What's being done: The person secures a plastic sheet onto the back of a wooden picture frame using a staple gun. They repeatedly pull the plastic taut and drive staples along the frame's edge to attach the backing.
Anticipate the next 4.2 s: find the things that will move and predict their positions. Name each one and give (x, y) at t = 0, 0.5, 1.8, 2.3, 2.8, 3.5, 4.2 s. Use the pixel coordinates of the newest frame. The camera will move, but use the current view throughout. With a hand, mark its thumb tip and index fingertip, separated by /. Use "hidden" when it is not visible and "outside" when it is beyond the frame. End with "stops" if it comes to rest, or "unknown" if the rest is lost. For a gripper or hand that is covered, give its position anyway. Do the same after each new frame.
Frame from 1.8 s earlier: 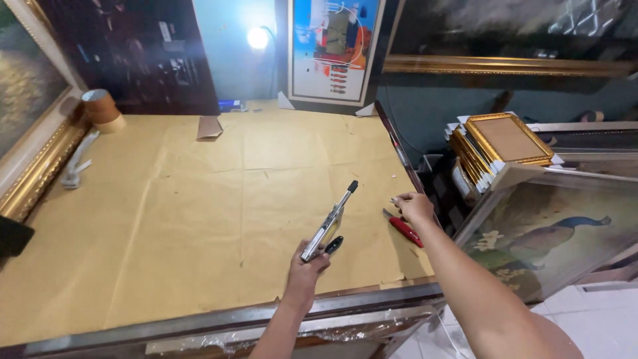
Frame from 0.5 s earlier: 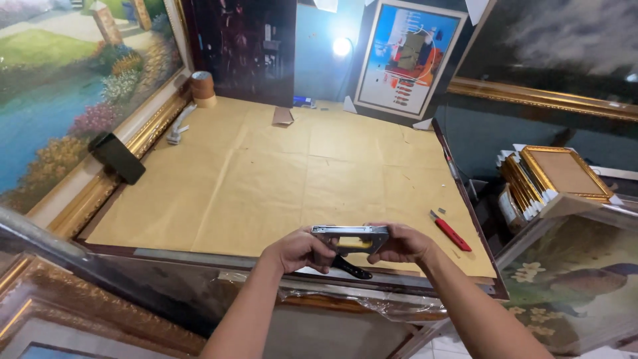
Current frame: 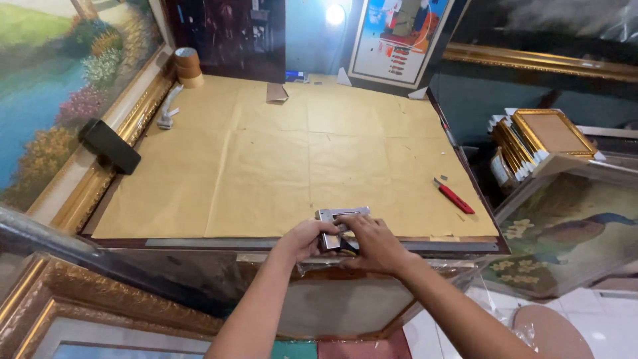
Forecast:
metal staple gun: (341, 223) (374, 213) stops
clear plastic sheet: (399, 267) (399, 267) (341, 279) (335, 279) (336, 277) (336, 279) (342, 286)
left hand: (341, 231)/(337, 224) (328, 262)/(327, 255) (324, 292)/(316, 290) (324, 291)/(322, 284) (324, 287)/(324, 280) (324, 290)/(320, 290) (333, 298)/(329, 281)
right hand: (343, 267)/(336, 218) (364, 231)/(369, 207) (344, 291)/(342, 288) (342, 292)/(340, 284) (347, 287)/(342, 282) (343, 291)/(338, 293) (347, 295)/(350, 281)

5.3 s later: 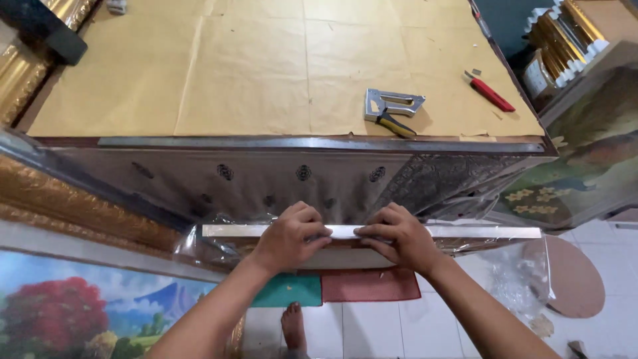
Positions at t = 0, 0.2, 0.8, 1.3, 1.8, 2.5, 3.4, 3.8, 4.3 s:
wooden picture frame: (359, 247) (362, 266) (359, 351) (359, 345) (353, 255) (350, 222) (347, 217) (346, 218) (352, 226)
clear plastic sheet: (344, 234) (346, 257) outside (348, 358) (343, 235) (342, 191) (341, 188) (342, 190) (353, 195)
left hand: (332, 240)/(324, 236) (327, 256)/(329, 248) outside outside (321, 243)/(315, 234) (325, 196)/(313, 185) (326, 196)/(320, 192) (336, 198)/(322, 197) (347, 196)/(329, 185)
right hand: (361, 241)/(357, 233) (366, 259)/(363, 252) outside outside (367, 236)/(365, 234) (355, 195)/(369, 189) (363, 192)/(357, 187) (363, 200)/(355, 194) (365, 205)/(353, 200)

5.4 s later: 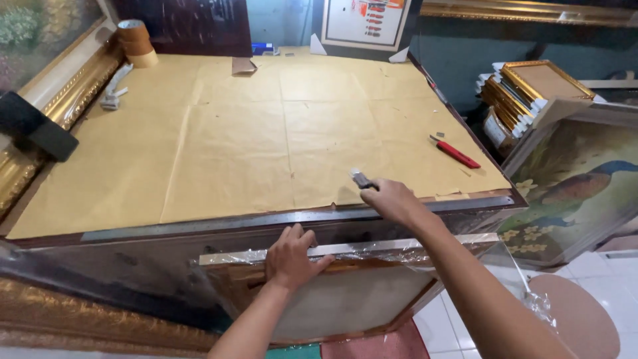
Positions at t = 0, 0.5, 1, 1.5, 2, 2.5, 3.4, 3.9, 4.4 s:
metal staple gun: (364, 182) (354, 280) (348, 283) (353, 297) (333, 277) (331, 280) (333, 278) (342, 294) (343, 277)
wooden picture frame: (344, 291) (338, 296) (333, 297) (335, 295) (327, 295) (326, 294) (327, 294) (334, 292) (333, 294)
left hand: (331, 258)/(312, 249) (330, 265)/(309, 254) (329, 266)/(309, 258) (318, 262)/(312, 250) stops
right hand: (360, 195)/(363, 191) (345, 296)/(361, 281) (337, 304)/(357, 276) (355, 325)/(352, 300) (320, 295)/(335, 285) (319, 296)/(335, 288) (327, 298)/(341, 282) (344, 314)/(346, 299) (336, 302)/(350, 270)

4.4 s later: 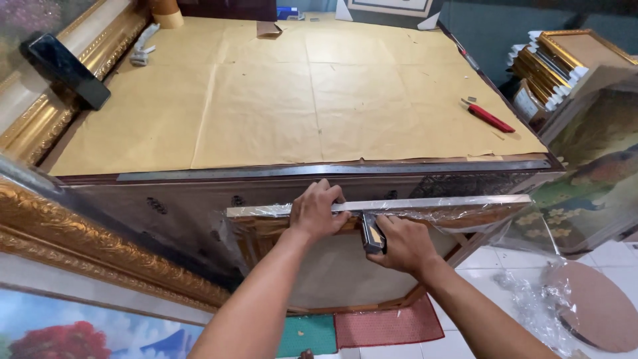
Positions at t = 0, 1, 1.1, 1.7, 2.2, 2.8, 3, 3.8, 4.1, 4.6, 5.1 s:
metal staple gun: (372, 233) (408, 162) (399, 138) (414, 88) (443, 82) (451, 69) (442, 70) (436, 64) (435, 69) (433, 64) (441, 64)
wooden picture frame: (354, 261) (372, 248) stops
clear plastic sheet: (394, 211) (457, 158) stops
left hand: (347, 215)/(340, 204) (395, 181)/(388, 181) (384, 157)/(369, 160) (395, 111)/(380, 88) (434, 97)/(423, 78) (447, 77)/(427, 60) (450, 70)/(430, 52) (435, 72)/(412, 58) (435, 77)/(414, 59) (430, 73)/(410, 57) (428, 79)/(408, 65)
right hand: (366, 256)/(381, 226) (395, 219)/(394, 173) (413, 178)/(410, 128) (480, 63)/(478, 56) (499, 80)/(497, 54) (498, 74)/(507, 48) (517, 59)/(491, 75) (560, 20)/(541, 41) (559, 26)/(539, 45) (560, 23)/(546, 42) (528, 63)/(494, 34)

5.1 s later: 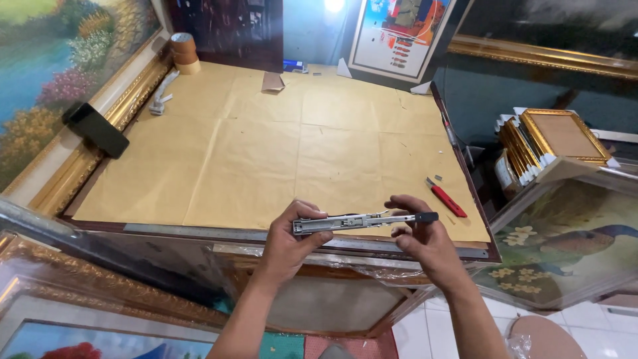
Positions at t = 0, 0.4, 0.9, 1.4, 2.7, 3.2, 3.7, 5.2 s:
metal staple gun: (345, 222) (351, 228) (382, 210) (407, 179) (447, 263) (543, 294) (483, 306) (476, 303)
white plastic bag with supplies: hidden hidden hidden hidden (463, 304) (463, 304) (477, 271) (525, 261)
left hand: (331, 235)/(322, 218) (343, 237)/(333, 222) (386, 221)/(374, 232) (411, 179)/(409, 189) (460, 263)/(453, 268) (542, 297)/(538, 310) (498, 310)/(487, 322) (491, 309)/(482, 316)
right hand: (393, 243)/(396, 194) (383, 232)/(385, 208) (392, 191)/(378, 186) (421, 153)/(419, 143) (473, 245)/(471, 245) (573, 273)/(564, 277) (493, 272)/(480, 266) (532, 248)/(531, 254)

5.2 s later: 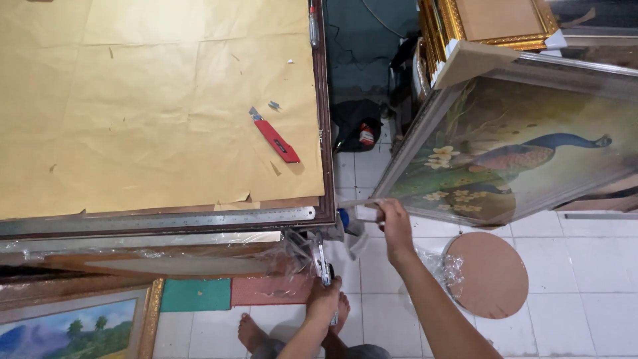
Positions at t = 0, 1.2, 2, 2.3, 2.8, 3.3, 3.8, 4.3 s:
metal staple gun: (324, 269) (372, 286) (327, 278) (296, 288) (232, 267) (209, 249) (130, 275) (115, 284)
white plastic bag with supplies: (351, 227) (371, 229) (331, 242) (312, 259) (288, 268) (266, 291) stops
left hand: (336, 277)/(333, 282) (360, 297)/(357, 266) (330, 287)/(319, 281) (289, 306)/(286, 299) (220, 296)/(218, 274) (194, 275)/(192, 251) (122, 303)/(111, 272) (126, 320)/(78, 266)
right hand: (383, 202)/(379, 210) (431, 245)/(426, 234) (339, 224)/(344, 206) (338, 217)/(337, 201) (329, 215)/(330, 220) (314, 174)/(292, 158) (139, 249)/(148, 219) (120, 279)/(147, 261)

